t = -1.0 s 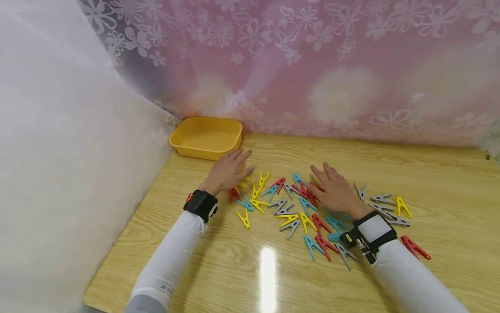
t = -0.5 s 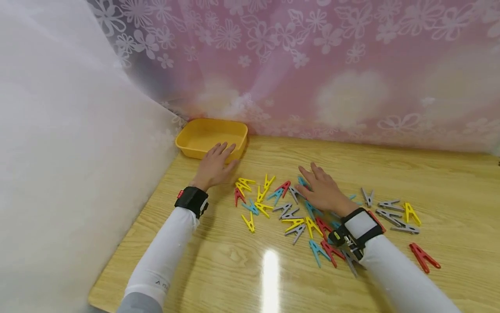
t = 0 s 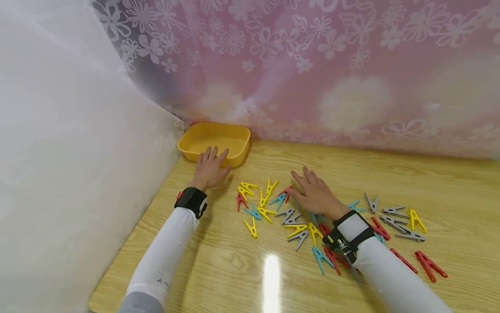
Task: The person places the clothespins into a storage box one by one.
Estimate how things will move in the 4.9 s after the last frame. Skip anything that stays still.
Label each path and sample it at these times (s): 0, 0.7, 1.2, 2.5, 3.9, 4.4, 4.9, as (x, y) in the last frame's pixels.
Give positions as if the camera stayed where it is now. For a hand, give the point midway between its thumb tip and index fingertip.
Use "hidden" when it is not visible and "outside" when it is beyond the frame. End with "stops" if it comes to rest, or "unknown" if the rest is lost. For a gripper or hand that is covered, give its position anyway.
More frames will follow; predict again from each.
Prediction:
yellow plastic storage box: (214, 143) (221, 144) (236, 146) hidden (313, 155) (312, 154) (316, 158)
left hand: (233, 158) (240, 163) (257, 168) unknown
right hand: (295, 181) (301, 181) (310, 182) unknown

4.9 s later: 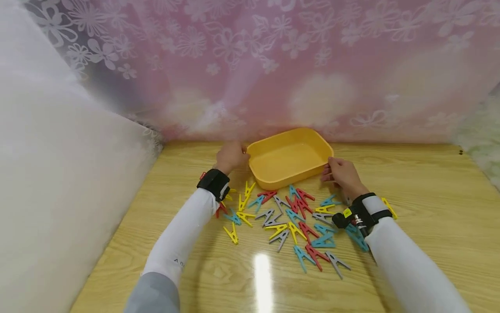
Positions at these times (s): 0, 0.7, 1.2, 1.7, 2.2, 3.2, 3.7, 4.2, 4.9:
yellow plastic storage box: (290, 157) (293, 166) stops
yellow clothespin: (389, 208) (389, 208) (389, 208) (389, 208) (389, 208) (389, 208) (389, 208) (388, 202) (372, 175)
left hand: (251, 157) (258, 184) (266, 192) (266, 191) (259, 164) (275, 160) stops
right hand: (329, 163) (329, 151) (323, 140) (323, 142) (346, 152) (388, 178) (394, 210) (393, 218) (376, 183)

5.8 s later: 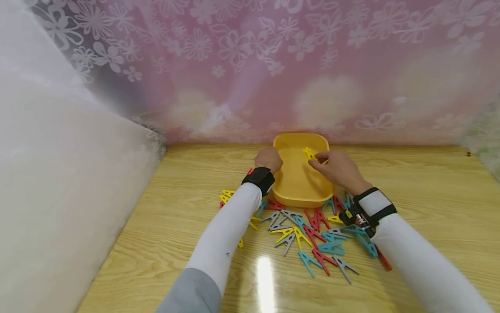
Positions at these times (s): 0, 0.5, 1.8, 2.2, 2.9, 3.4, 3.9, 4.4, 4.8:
yellow clothespin: (309, 154) (298, 170) stops
gray clothespin: (375, 202) (375, 202) (375, 202) (375, 202) (374, 200) (368, 184) (333, 165) (312, 165) (308, 183)
right hand: (315, 162) (324, 158) (378, 183) (382, 198) (383, 202) (377, 187) (342, 169) (321, 169) (318, 170)

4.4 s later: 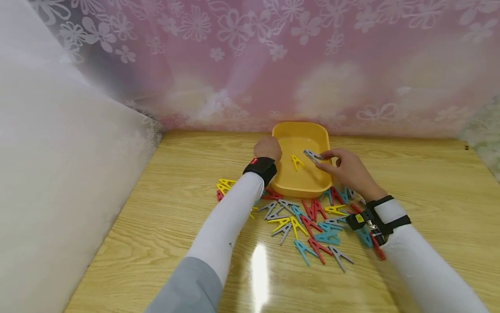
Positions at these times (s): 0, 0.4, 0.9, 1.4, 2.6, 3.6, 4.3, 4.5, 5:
gray clothespin: (312, 156) (308, 175) stops
gray clothespin: (351, 193) (351, 193) (351, 193) (351, 193) (351, 187) (313, 165) (294, 175) stops
right hand: (321, 161) (319, 162) (333, 161) (348, 169) (355, 181) (311, 158) (324, 156) (338, 158) (367, 172)

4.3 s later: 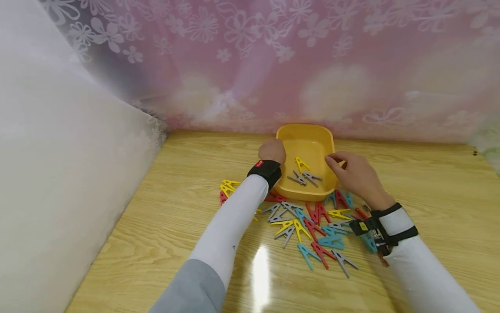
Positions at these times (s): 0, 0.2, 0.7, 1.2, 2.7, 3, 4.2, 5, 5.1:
gray clothespin: (376, 211) (376, 211) (376, 211) (376, 211) (366, 176) (347, 162) (310, 163) stops
right hand: (329, 158) (343, 160) (372, 175) (378, 200) (372, 181) (353, 168) (344, 161) (389, 185) (391, 190)

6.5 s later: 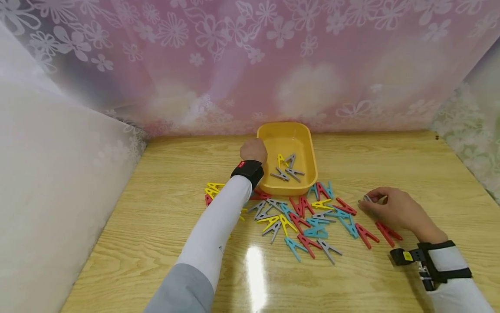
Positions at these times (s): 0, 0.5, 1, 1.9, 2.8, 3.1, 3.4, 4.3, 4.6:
gray clothespin: (367, 199) (363, 177) (329, 155) (283, 177) stops
red clothespin: (388, 233) (388, 233) (388, 233) (388, 233) (388, 233) (388, 233) (388, 233) (387, 227) (378, 205)
right hand: (366, 201) (362, 177) (328, 157) (309, 161) (369, 184) (377, 203) (384, 215) (392, 234) (383, 213)

